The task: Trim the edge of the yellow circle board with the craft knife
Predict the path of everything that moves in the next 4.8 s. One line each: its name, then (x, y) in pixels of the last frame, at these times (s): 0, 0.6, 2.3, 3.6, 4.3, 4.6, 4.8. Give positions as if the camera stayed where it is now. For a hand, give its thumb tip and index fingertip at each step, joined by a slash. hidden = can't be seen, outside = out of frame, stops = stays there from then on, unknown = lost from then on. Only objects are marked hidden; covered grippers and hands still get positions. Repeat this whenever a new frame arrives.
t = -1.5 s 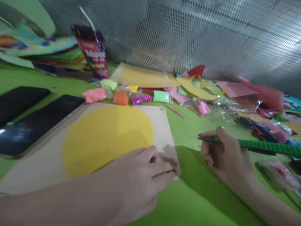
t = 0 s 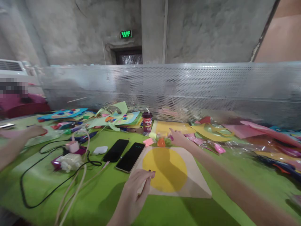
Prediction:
green craft knife: (222, 175) (222, 175) hidden (237, 157) (230, 161) (228, 162) (229, 168)
bag of purple clay: (171, 152) (173, 176) (173, 154) stops
left hand: (149, 178)/(156, 176) (166, 174)/(167, 181) (159, 146)/(157, 134) (178, 175)/(181, 170) (198, 210)/(209, 198) (200, 207)/(209, 199) (201, 208)/(206, 201)
right hand: (168, 140)/(168, 135) (186, 181)/(162, 163) unknown

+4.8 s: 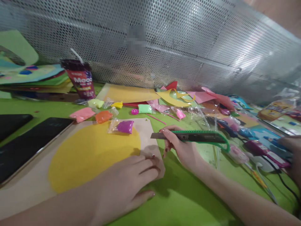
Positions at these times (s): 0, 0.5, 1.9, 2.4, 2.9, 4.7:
green craft knife: (194, 136) (195, 138) (184, 179) (181, 177) (181, 180) (179, 149)
left hand: (153, 190)/(160, 176) (154, 190)/(159, 174) (151, 190)/(160, 176) (150, 188)/(160, 177) (151, 191)/(161, 176) (144, 160)/(149, 153)
right hand: (164, 129)/(163, 134) (164, 129)/(163, 135) (175, 171)/(169, 173) (172, 171)/(170, 174) (172, 172)/(169, 175) (154, 82)/(155, 84)

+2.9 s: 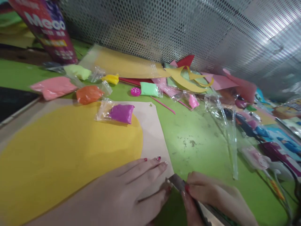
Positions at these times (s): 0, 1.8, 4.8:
green craft knife: (207, 212) (204, 161) (286, 139)
pale yellow rectangular sheet: (125, 65) (133, 59) hidden
left hand: (157, 211)/(169, 187) (150, 171)/(156, 156) outside
right hand: (188, 189)/(187, 200) (168, 49)/(169, 53) (222, 120)/(208, 115)

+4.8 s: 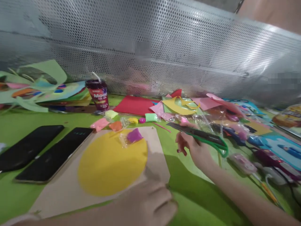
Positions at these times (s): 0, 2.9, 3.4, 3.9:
green craft knife: (202, 136) (120, 163) (119, 169) (118, 175)
right hand: (182, 131)/(177, 130) (134, 186)/(143, 182) unknown

